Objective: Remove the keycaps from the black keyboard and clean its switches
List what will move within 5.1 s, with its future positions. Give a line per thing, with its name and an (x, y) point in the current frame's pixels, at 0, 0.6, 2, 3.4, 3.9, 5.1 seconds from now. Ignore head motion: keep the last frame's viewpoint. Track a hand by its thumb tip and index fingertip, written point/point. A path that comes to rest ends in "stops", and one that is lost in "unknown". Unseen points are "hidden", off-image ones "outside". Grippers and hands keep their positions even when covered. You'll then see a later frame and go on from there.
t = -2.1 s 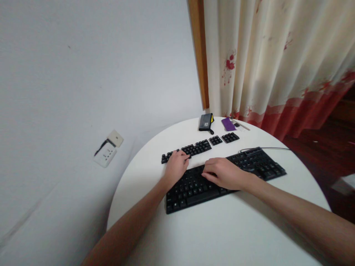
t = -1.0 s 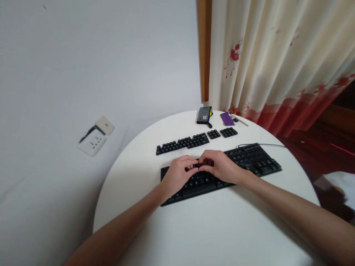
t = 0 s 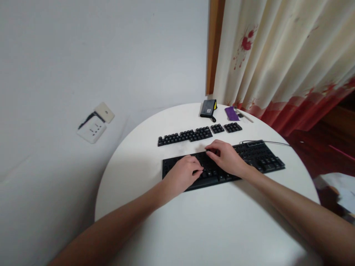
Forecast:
right hand: (208, 152)/(204, 150) (203, 156)/(197, 154) (208, 151)/(203, 149) (205, 168)/(202, 169) (205, 169)/(202, 171) (206, 179)/(206, 173)

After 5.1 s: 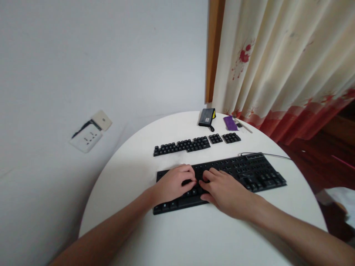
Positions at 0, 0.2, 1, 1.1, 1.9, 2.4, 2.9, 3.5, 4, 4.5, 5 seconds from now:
small bunch of black keycaps: hidden hidden (189, 150) (189, 150) (191, 150) (191, 155) (201, 168) (206, 183) (207, 184) hidden hidden
left hand: (196, 182)/(196, 185) (195, 182)/(196, 185) (196, 182)/(196, 184) (196, 182)/(197, 184) (190, 154)/(194, 152) (192, 158)/(193, 157) (204, 174)/(207, 168) (209, 184)/(213, 182) (208, 184)/(212, 184) (208, 187)/(212, 189) (207, 183)/(210, 185)
right hand: (202, 196)/(203, 189) (202, 180)/(203, 184) (201, 186)/(204, 189) (202, 183)/(205, 187) (206, 168)/(209, 174) (208, 166)/(209, 172) (206, 169)/(206, 168) (214, 170)/(210, 169) (217, 178)/(214, 182) (218, 180)/(213, 185) (223, 178)/(215, 183)

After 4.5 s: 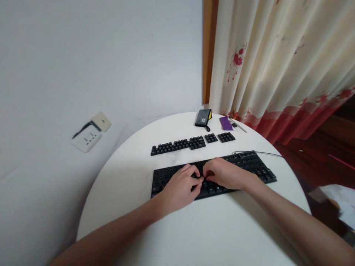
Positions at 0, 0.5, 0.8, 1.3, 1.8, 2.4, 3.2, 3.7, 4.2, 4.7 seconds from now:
black keycap: hidden hidden hidden hidden (191, 149) (191, 149) (193, 149) (191, 156) (207, 170) (211, 177)
black keycap: hidden hidden hidden hidden (195, 148) (195, 148) (195, 148) (198, 155) (210, 158) (215, 174)
left hand: (201, 183)/(205, 185) (201, 180)/(204, 181) (199, 178)/(203, 179) (200, 180)/(201, 182) (201, 179)/(202, 181) (201, 180)/(202, 181) (191, 154)/(193, 146) (191, 155)/(192, 158) (208, 170)/(210, 169) (211, 178)/(214, 179)
right hand: (211, 177)/(206, 182) (216, 175)/(208, 180) (214, 179)/(210, 183) (217, 172)/(205, 179) (213, 165)/(206, 169) (212, 167)/(205, 173) (197, 155)/(196, 146) (199, 155)/(199, 156) (211, 158)/(210, 158) (217, 175)/(216, 175)

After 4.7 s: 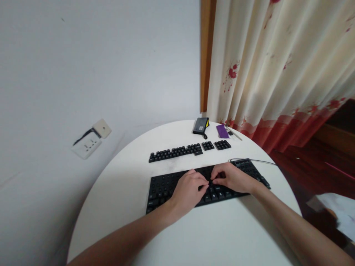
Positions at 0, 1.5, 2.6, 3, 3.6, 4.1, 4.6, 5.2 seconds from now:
wide black keycap: (199, 153) (199, 153) (199, 153) (199, 153) (198, 153) (199, 159) (220, 178) (219, 182)
left hand: (208, 185)/(211, 186) (208, 188)/(211, 188) (206, 188)/(212, 184) (206, 189)/(211, 185) (206, 190)/(211, 186) (212, 195)/(215, 182) (214, 197)/(214, 183) (219, 202)/(218, 180)
right hand: (214, 182)/(213, 182) (213, 183)/(212, 186) (214, 184)/(212, 187) (218, 186)/(217, 190) (202, 154)/(198, 153) (202, 157)/(201, 158) (222, 178)/(222, 179) (222, 183)/(220, 185)

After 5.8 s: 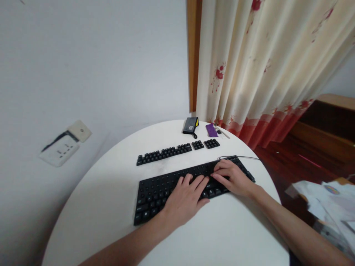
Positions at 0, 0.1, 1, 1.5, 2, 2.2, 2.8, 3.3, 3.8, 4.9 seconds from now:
black keycap: hidden hidden hidden hidden (209, 145) (209, 145) (219, 154) (234, 171) hidden hidden
black keycap: hidden hidden hidden hidden (213, 145) (213, 145) (223, 151) (238, 169) (238, 170) hidden
left hand: (209, 200)/(208, 179) (209, 200)/(208, 179) (208, 198)/(210, 182) (204, 182)/(206, 170) (209, 149)/(209, 146) (208, 150)/(208, 149) (220, 155)/(220, 156) (234, 171)/(235, 173) (237, 175)/(236, 176) (238, 180)/(237, 176)
right hand: (214, 177)/(214, 182) (215, 176)/(215, 181) (252, 147)/(241, 154) (243, 145)/(237, 148) (217, 145)/(211, 144) (215, 146)/(212, 148) (224, 152)/(222, 152) (239, 170)/(238, 170) (240, 172)/(237, 174) (242, 174)/(237, 171)

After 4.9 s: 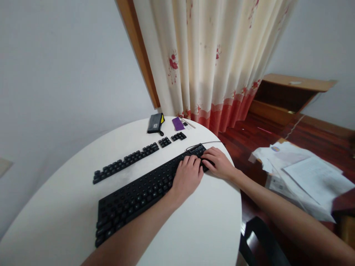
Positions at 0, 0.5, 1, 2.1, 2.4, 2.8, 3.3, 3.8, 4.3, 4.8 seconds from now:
black keycap: hidden hidden hidden (180, 138) (180, 138) (180, 139) (179, 139) (198, 149) (201, 155) (201, 159)
right hand: (203, 161)/(201, 160) (203, 161)/(200, 160) (203, 163)/(200, 160) (205, 146)/(199, 146) (187, 138)/(183, 137) (182, 140)/(183, 142) (182, 140)/(181, 140) (201, 151)/(200, 152) (206, 154)/(204, 158) (206, 163)/(200, 156)

